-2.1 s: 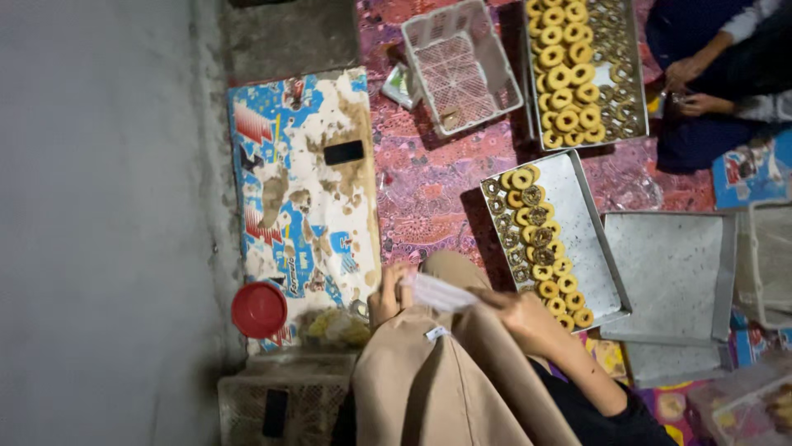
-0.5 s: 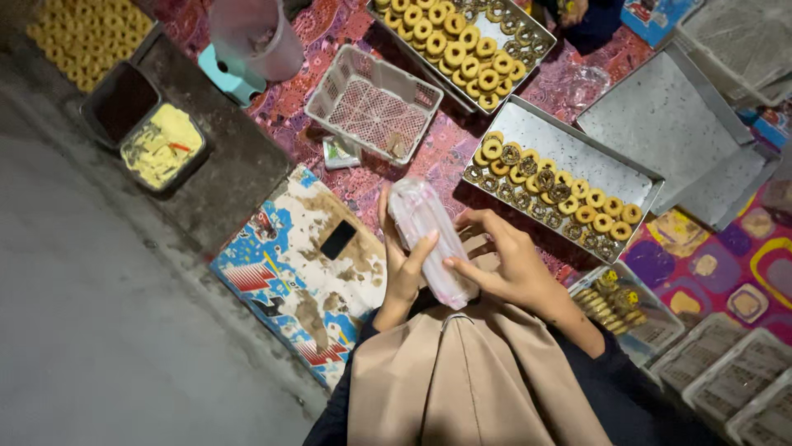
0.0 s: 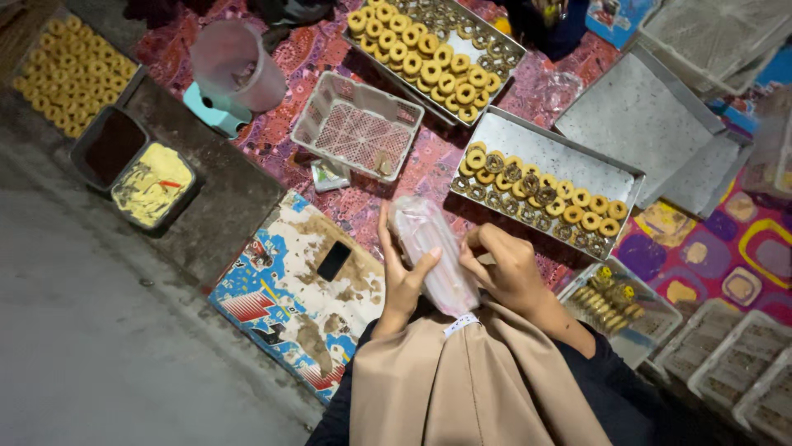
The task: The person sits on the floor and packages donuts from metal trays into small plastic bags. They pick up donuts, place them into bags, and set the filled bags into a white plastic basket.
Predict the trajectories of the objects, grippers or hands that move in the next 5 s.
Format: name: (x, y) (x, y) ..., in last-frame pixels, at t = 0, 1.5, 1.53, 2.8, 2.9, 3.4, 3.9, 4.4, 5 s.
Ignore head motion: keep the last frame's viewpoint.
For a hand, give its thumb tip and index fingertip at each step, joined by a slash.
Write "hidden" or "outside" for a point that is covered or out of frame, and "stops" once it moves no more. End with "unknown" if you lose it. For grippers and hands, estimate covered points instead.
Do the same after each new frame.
thick stack of clear plastic bags: (433, 254) (479, 183) (480, 183) (485, 219) (490, 222) (488, 228) (485, 251) (474, 252) (470, 255)
left hand: (437, 252)/(384, 205) (484, 184)/(470, 151) (483, 185)/(470, 152) (495, 236)/(473, 196) (501, 242)/(476, 200) (496, 243)/(467, 208) (488, 254)/(476, 220) (478, 252)/(464, 223) (471, 254)/(460, 227)
right hand: (459, 251)/(467, 243) (490, 194)/(492, 176) (489, 196)/(491, 177) (495, 239)/(499, 225) (503, 243)/(503, 226) (516, 267)/(516, 249) (499, 274)/(503, 265) (486, 272)/(489, 265) (480, 267)/(483, 267)

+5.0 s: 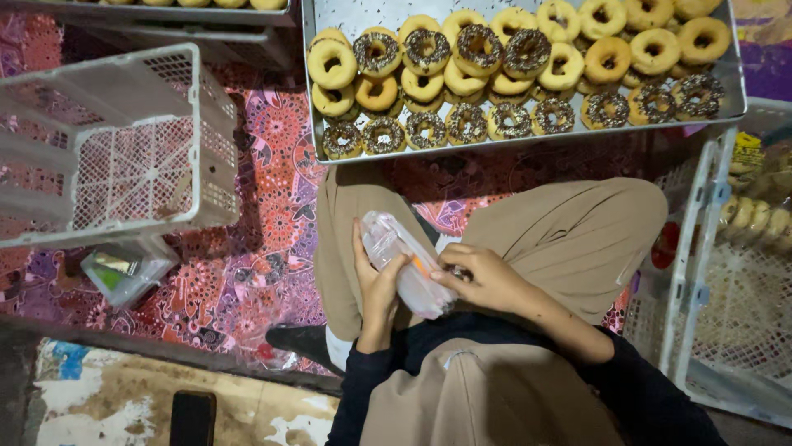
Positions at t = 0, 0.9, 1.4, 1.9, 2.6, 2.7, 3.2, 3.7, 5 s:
thick stack of clear plastic bags: (403, 264) (397, 273) (284, 207) (298, 122) stops
thin stack of plastic bags with orange logo: hidden hidden (465, 256) (494, 217) (481, 261) (482, 248) (496, 207) (476, 207) (499, 176)
left hand: (406, 257)/(361, 218) (407, 267)/(343, 223) (270, 199)/(262, 188) (319, 188)/(321, 183) (459, 229)/(469, 230) (462, 217)/(470, 220) (456, 195)/(449, 190) (458, 191)/(450, 197) (369, 121)/(388, 115)
right hand: (434, 278)/(441, 273) (439, 308)/(446, 279) (508, 268)/(505, 260) (529, 238)/(513, 233) (477, 248)/(475, 235) (481, 241)/(479, 227) (503, 223)/(508, 211) (479, 186)/(481, 182) (523, 71)/(568, 32)

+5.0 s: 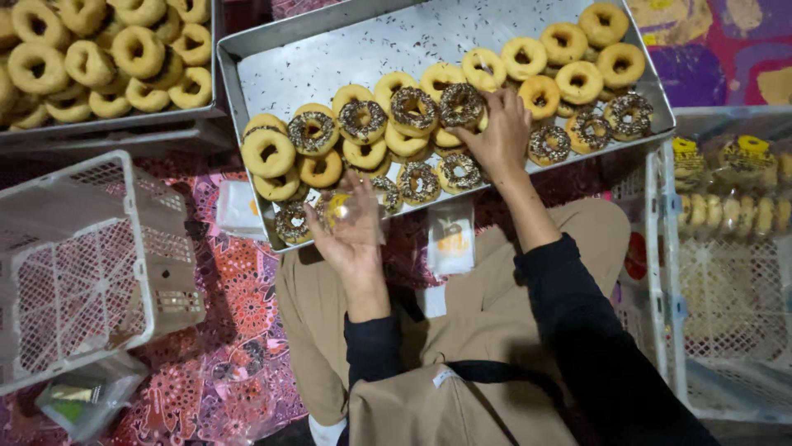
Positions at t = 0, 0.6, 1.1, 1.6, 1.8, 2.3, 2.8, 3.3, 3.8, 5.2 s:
chocolate sprinkle donut: (462, 107) (390, 242) (397, 278) (404, 323) (399, 286) (395, 258) (397, 247) (399, 235) stops
chocolate sprinkle donut: (413, 110) (413, 110) (413, 110) (413, 110) (413, 110) (413, 110) (413, 110) (413, 110) (413, 110) (432, 252)
clear plastic bag with yellow logo: (346, 213) (388, 246) (459, 343) (405, 324) (401, 280) (395, 257) (397, 246) (399, 235) stops
clear plastic bag with yellow logo: hidden hidden hidden hidden hidden hidden hidden hidden (470, 245) (420, 253)
left hand: (308, 206)/(326, 196) (394, 250)/(364, 208) (443, 332)/(437, 318) (375, 296)/(380, 297) (367, 253)/(368, 253) (375, 256)/(369, 261) (424, 235)/(417, 234) (424, 244)/(419, 237) (484, 257)/(463, 226) (424, 261)/(415, 226)
right hand: (454, 124)/(488, 84) (442, 288)/(434, 250) (488, 320)/(470, 309) (493, 262)/(492, 247) (426, 278)/(415, 244) (444, 240)/(452, 233) (447, 213)/(445, 204) (453, 222)/(452, 212) (466, 279)/(458, 247) (472, 282)/(478, 259)

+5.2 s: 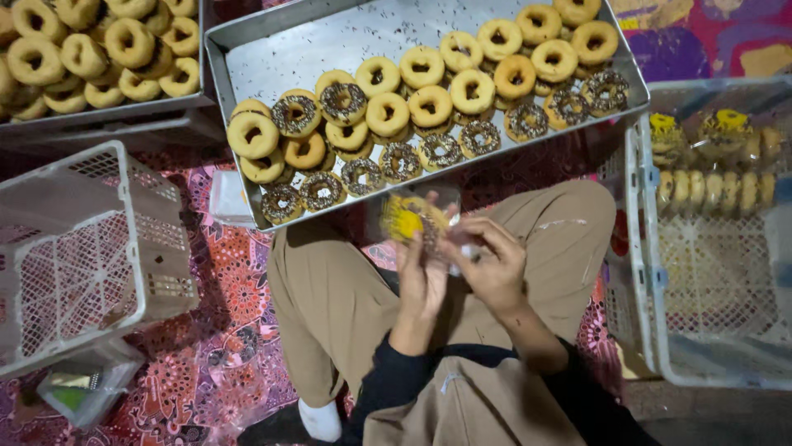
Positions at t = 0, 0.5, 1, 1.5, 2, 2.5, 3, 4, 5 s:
chocolate sprinkle donut: (416, 221) (468, 250) (390, 273) (399, 268) (381, 276) (347, 281) (413, 236) (389, 221) (389, 221)
clear plastic bag with yellow logo: (403, 221) (466, 265) (396, 292) (408, 290) (389, 296) (350, 285) (412, 243) (389, 221) (389, 221)
clear plastic bag with yellow logo: hidden hidden hidden hidden hidden hidden hidden (485, 283) (432, 272)
left hand: (409, 230)/(402, 201) (453, 299)/(450, 286) (374, 274)/(378, 273) (395, 288)/(395, 276) (362, 288)/(364, 281) (336, 296)/(331, 301) (395, 257)/(394, 263) (479, 287)/(468, 280) (416, 244)/(420, 251)
right hand: (450, 242)/(455, 220) (496, 305)/(486, 276) (523, 198)/(519, 185) (423, 292)/(412, 264) (524, 203)/(534, 169) (367, 268)/(368, 274) (425, 262)/(436, 234) (485, 274)/(473, 249) (447, 273)/(434, 259)

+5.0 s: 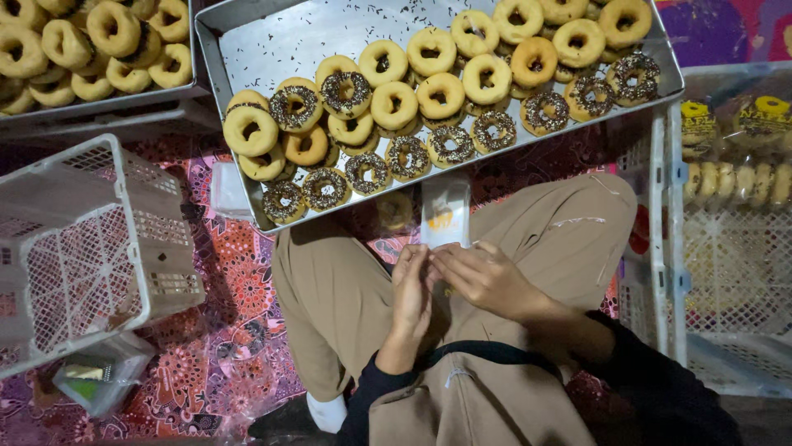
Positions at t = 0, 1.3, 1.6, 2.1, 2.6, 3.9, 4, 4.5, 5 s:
chocolate sprinkle donut: (345, 93) (345, 93) (345, 93) (345, 93) (411, 241) (412, 338) (378, 331) (357, 283) hidden
clear plastic bag with yellow logo: (439, 275) (440, 266) (441, 254) (293, 233) (327, 226) (416, 332) (380, 327) (358, 283) hidden
left hand: (422, 245)/(426, 252) (427, 256)/(448, 254) (434, 250)/(440, 241) (249, 224)/(264, 214) (290, 226)/(301, 202) (395, 352)/(395, 347) (351, 326)/(356, 325) (334, 294)/(335, 301) (394, 214)/(396, 232)
right hand: (455, 276)/(442, 262) (451, 288)/(441, 271) (455, 290)/(447, 278) (364, 140)/(378, 110) (424, 262)/(435, 215) (517, 225)/(530, 226) (534, 214)/(537, 206) (371, 275)/(373, 282) (399, 222)/(415, 232)

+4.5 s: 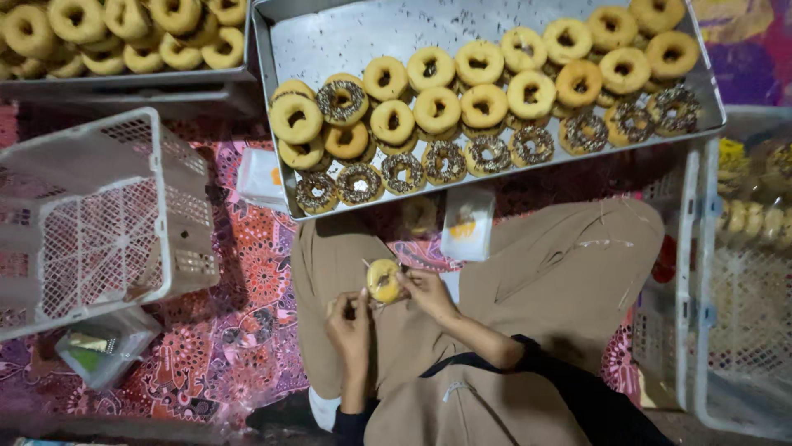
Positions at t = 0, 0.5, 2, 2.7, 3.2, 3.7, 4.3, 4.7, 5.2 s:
chocolate sprinkle donut: (384, 280) hidden (724, 260) stops
chocolate sprinkle donut: (342, 100) (342, 100) (342, 100) (342, 100) (342, 100) (385, 227) (426, 233) (443, 242) (487, 242)
clear plastic bag with yellow logo: (384, 281) hidden (724, 260) stops
clear plastic bag with yellow logo: hidden hidden hidden (495, 221) (273, 238) (359, 225) (395, 229) (421, 236) (482, 248)
left hand: (362, 288)/(362, 295) (420, 220)/(419, 239) (464, 256)/(444, 239) (518, 252)/(524, 233) (242, 240)/(246, 227) (335, 224)/(350, 196) (401, 250)/(387, 181) (402, 246)/(423, 205) (441, 239)/(455, 229)
right hand: (396, 275)/(398, 282) (426, 227)/(441, 239) (484, 223)/(488, 213) (511, 265)/(502, 248) (347, 144)/(369, 93) (406, 252)/(416, 218) (437, 269)/(455, 228) (466, 258)/(469, 243) (527, 257)/(525, 239)

